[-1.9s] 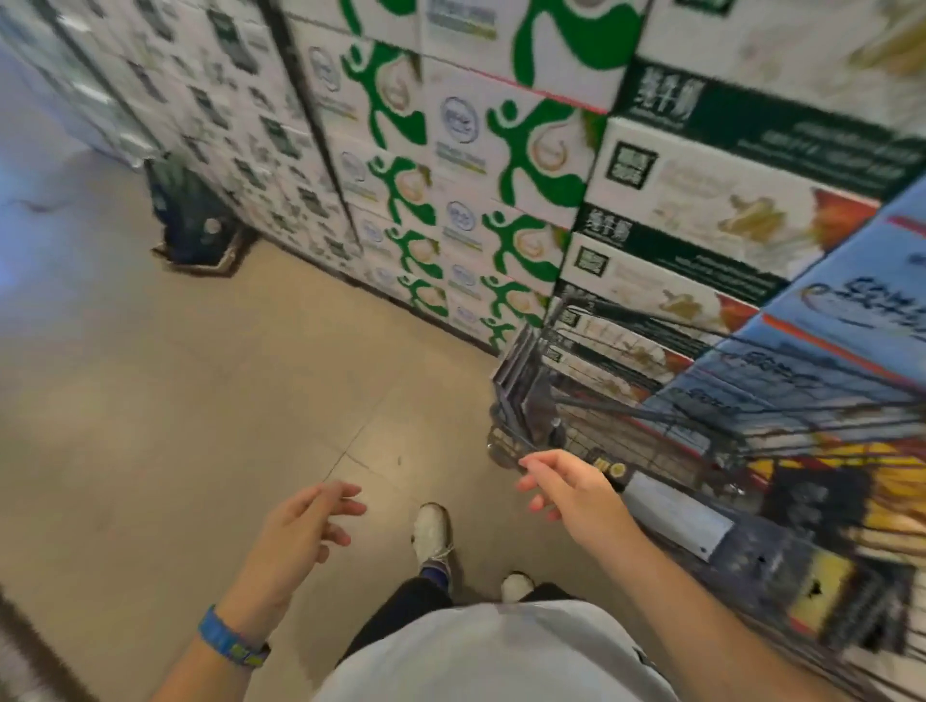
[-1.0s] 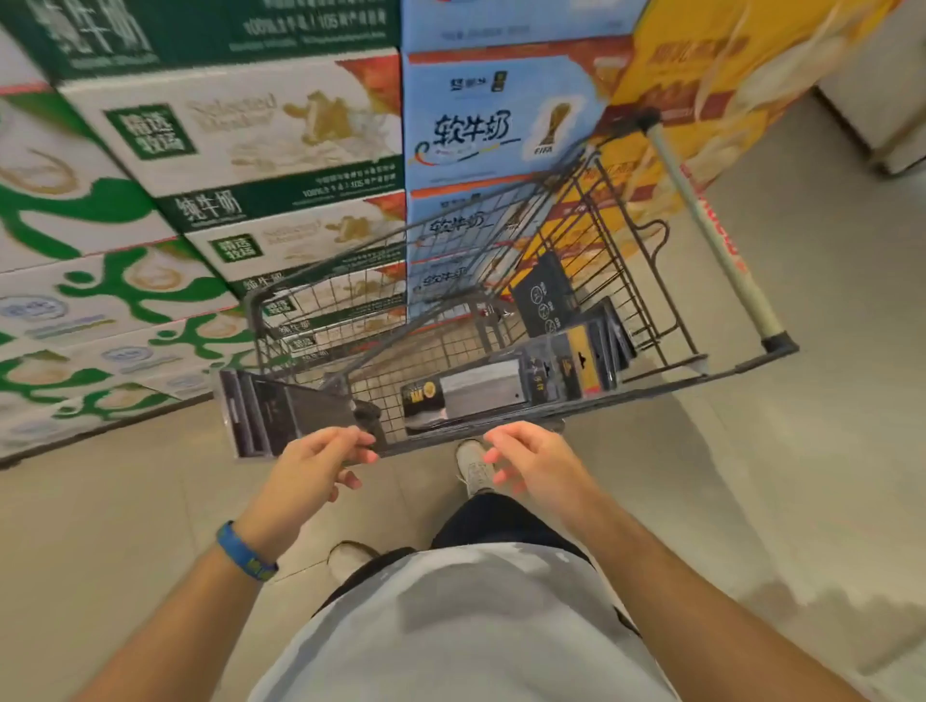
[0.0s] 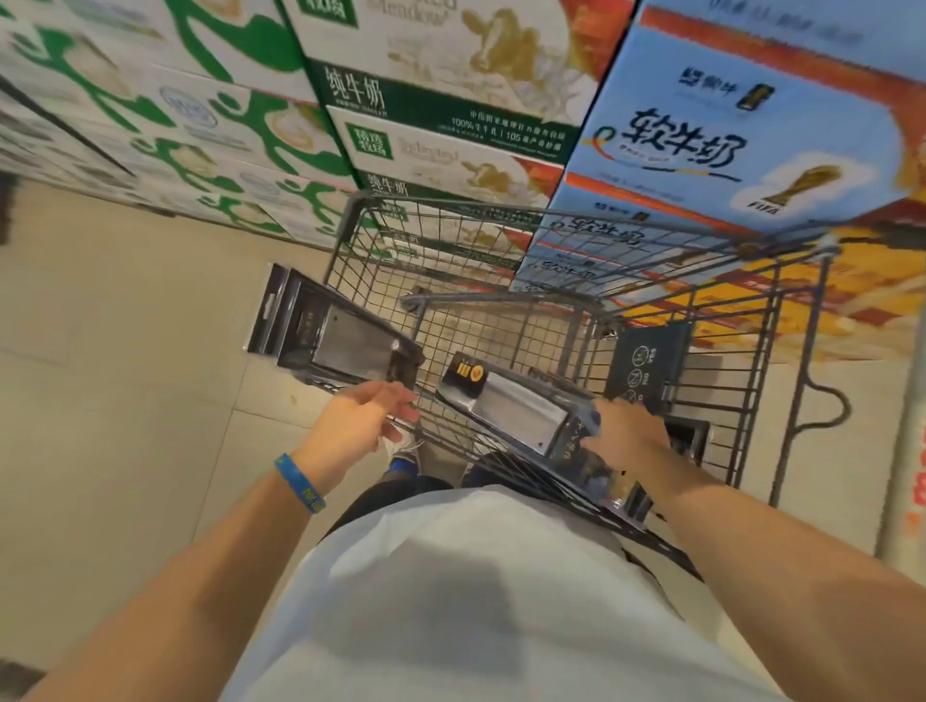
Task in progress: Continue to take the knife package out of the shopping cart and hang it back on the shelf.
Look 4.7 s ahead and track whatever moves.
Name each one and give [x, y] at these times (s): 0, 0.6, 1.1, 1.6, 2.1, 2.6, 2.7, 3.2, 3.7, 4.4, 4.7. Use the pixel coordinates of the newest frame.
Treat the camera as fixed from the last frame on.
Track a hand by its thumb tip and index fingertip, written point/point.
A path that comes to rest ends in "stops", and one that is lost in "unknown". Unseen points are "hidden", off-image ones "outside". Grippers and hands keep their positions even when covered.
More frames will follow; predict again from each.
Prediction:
black cleaver package: [524, 417] [525, 422] [526, 421] [512, 425] [519, 425] [544, 391] [543, 390] [545, 408] [540, 409] [557, 303] [594, 174]
black cleaver package: hidden hidden hidden [533, 397] [538, 395] [536, 399] [536, 397] [563, 377] [561, 383] [538, 273] [569, 149]
left hand: [392, 384]/[414, 395] [425, 378]/[441, 389] [425, 386]/[440, 400] [419, 382]/[434, 400] [408, 384]/[422, 404] [395, 392]/[412, 411] [396, 391]/[412, 410] [413, 386]/[428, 402] [422, 382]/[432, 398] [476, 339]/[474, 203] [557, 222]/[548, 177]
right hand: [582, 440]/[595, 413] [586, 427]/[605, 418] [581, 424]/[593, 435] [565, 433]/[590, 446] [577, 433]/[605, 452] [594, 403]/[617, 427] [586, 411]/[611, 435] [594, 416]/[611, 442] [585, 411]/[601, 446] [602, 243]/[616, 253] outside

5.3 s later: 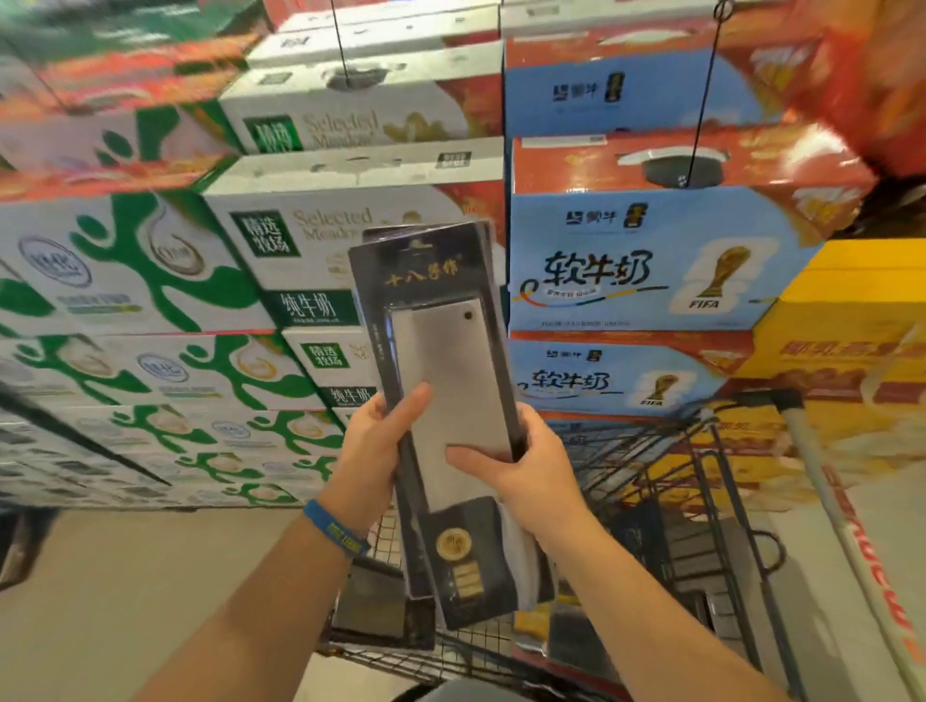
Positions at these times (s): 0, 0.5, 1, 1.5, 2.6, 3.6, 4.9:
black cleaver package: [451, 423] [622, 446] outside hidden hidden hidden hidden
black cleaver package: [427, 420] [489, 398] outside hidden hidden hidden hidden
left hand: [424, 390]/[436, 382] [468, 383]/[466, 414] outside unknown
right hand: [452, 457]/[481, 409] [598, 464]/[629, 447] unknown

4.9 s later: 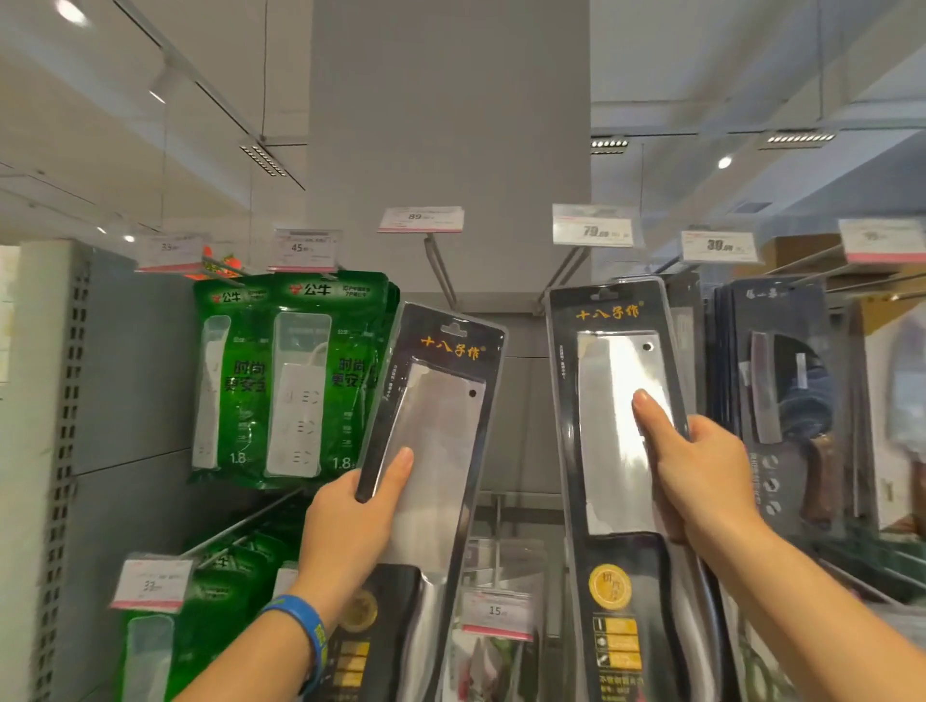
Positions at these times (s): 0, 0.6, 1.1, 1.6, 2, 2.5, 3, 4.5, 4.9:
black cleaver package: [637, 492] [617, 488] [527, 410] [540, 372] [544, 378] [545, 370] [542, 401] [484, 440] [461, 453]
black cleaver package: [417, 507] [418, 475] [351, 424] [360, 412] [367, 419] [347, 419] [339, 417] [345, 402] [345, 402]
left hand: [405, 454]/[392, 488] [409, 417]/[390, 457] [358, 360]/[342, 420] [393, 338]/[363, 384] [396, 341]/[375, 392] [372, 329]/[358, 384] [363, 331]/[360, 387] [410, 243]/[402, 193] [416, 209]/[422, 206]
right hand: [641, 390]/[694, 453] [617, 389]/[677, 446] [527, 315]/[579, 368] [522, 283]/[566, 336] [525, 282]/[566, 328] [527, 267]/[568, 326] [523, 296]/[559, 348] [492, 329]/[517, 384] [471, 359]/[514, 411]

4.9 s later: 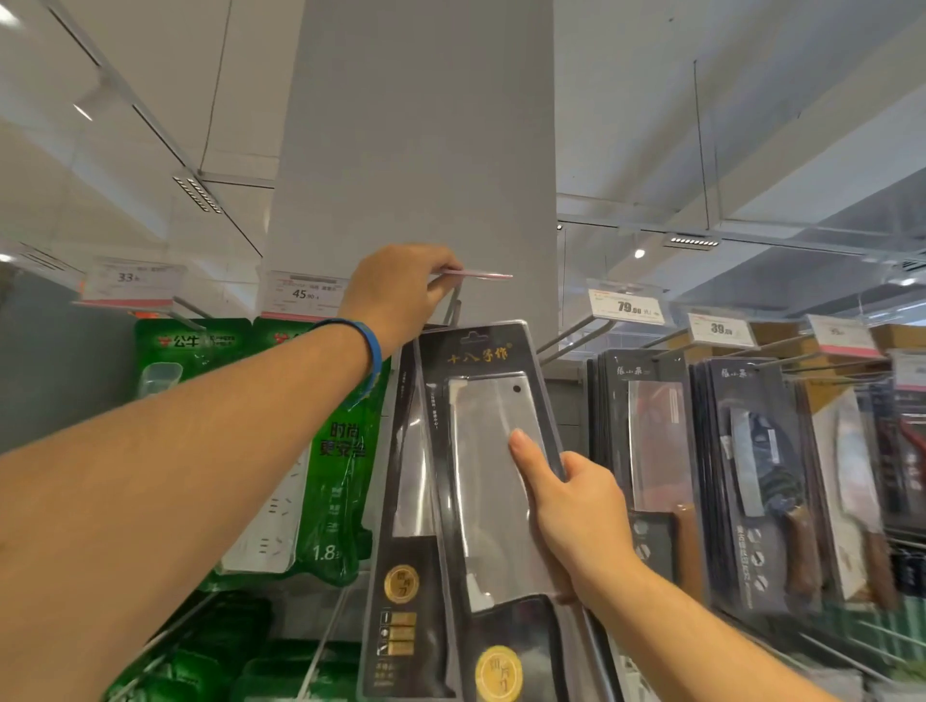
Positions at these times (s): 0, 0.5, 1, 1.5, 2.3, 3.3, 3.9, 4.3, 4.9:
black cleaver package: [509, 543] [485, 510] [462, 515] [484, 545] [482, 503] [485, 510] [472, 514] [479, 509] [475, 517]
right hand: [519, 431]/[565, 491] [497, 406]/[528, 464] [479, 418]/[499, 476] [498, 464]/[547, 520] [490, 406]/[531, 465] [502, 412]/[513, 475] [483, 410]/[506, 470] [495, 404]/[520, 468] [486, 409]/[502, 468]

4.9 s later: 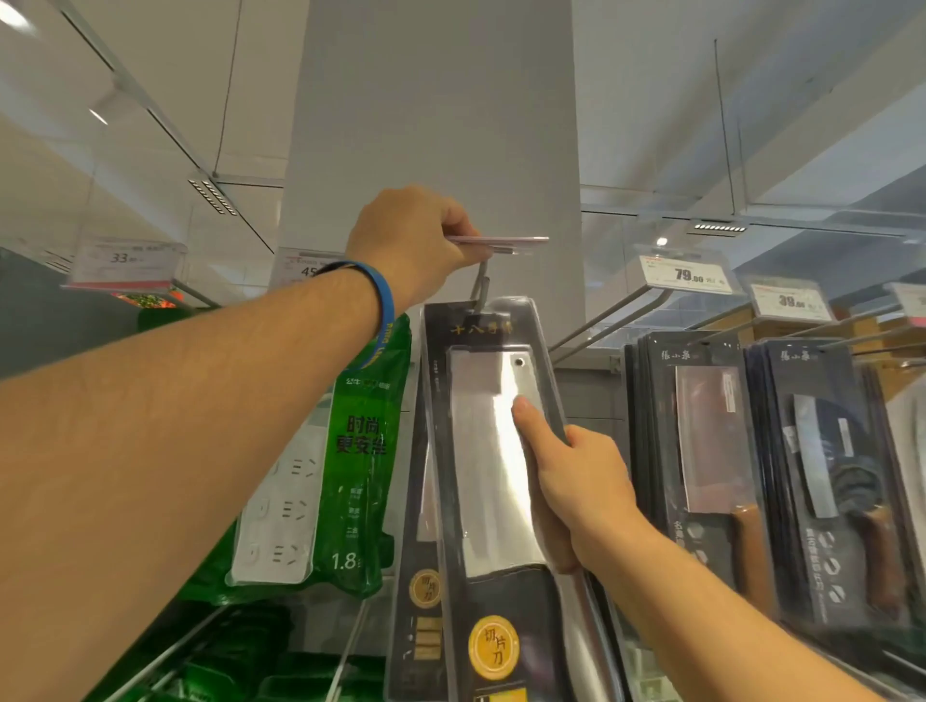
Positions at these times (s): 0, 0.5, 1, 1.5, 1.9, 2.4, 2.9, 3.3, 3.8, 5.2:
black cleaver package: [514, 521] [483, 505] [476, 502] [456, 513] [456, 513] hidden hidden hidden hidden hidden
left hand: [495, 241]/[476, 239] [493, 245]/[478, 242] [474, 259]/[484, 234] [487, 417]/[481, 372] outside unknown
right hand: [524, 397]/[544, 465] [493, 411]/[511, 446] [490, 418]/[511, 455] [542, 520]/[555, 555] outside unknown

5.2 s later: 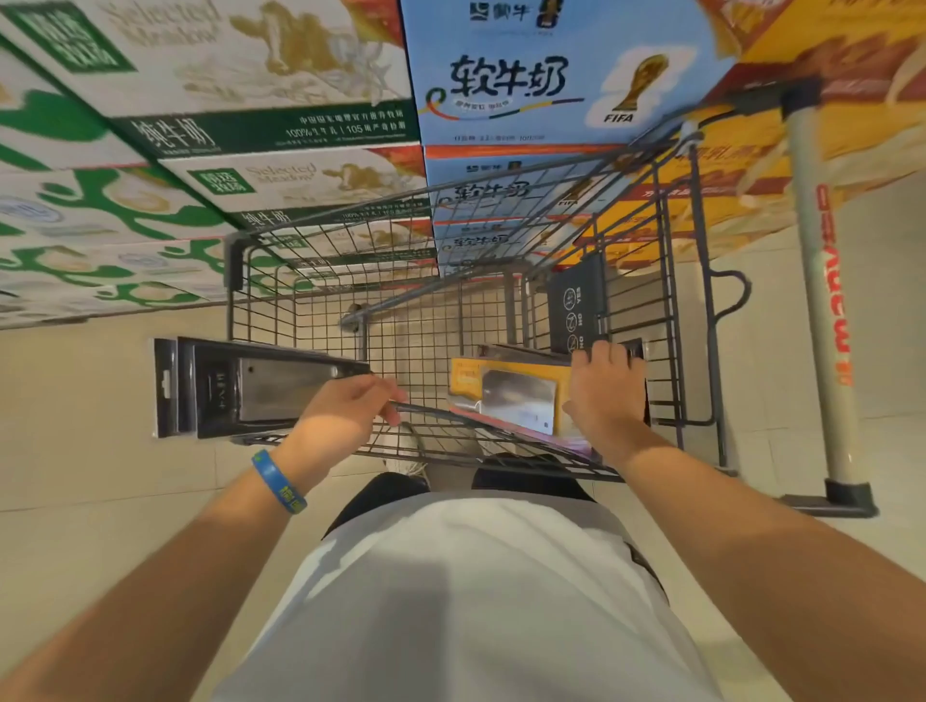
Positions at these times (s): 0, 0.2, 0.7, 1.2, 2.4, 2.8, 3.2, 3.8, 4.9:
yellow cleaver package: [521, 398] [521, 393] [524, 384] [527, 410] [535, 403] [529, 370] [522, 378] [473, 295] [319, 0]
black cleaver package: hidden hidden hidden hidden [535, 433] [532, 413] [522, 408] [433, 294] outside
left hand: [385, 377]/[404, 395] [391, 378]/[408, 396] [385, 388]/[402, 408] [385, 417]/[403, 433] [405, 412]/[426, 431] [396, 413]/[417, 427] [399, 416]/[421, 430] [435, 316]/[395, 214] outside
right hand: [571, 388]/[586, 357] [564, 388]/[589, 352] [564, 349]/[574, 357] [567, 397]/[576, 406] [576, 377]/[576, 395] [567, 360]/[566, 362] [559, 371]/[555, 363] [492, 234]/[486, 196] outside

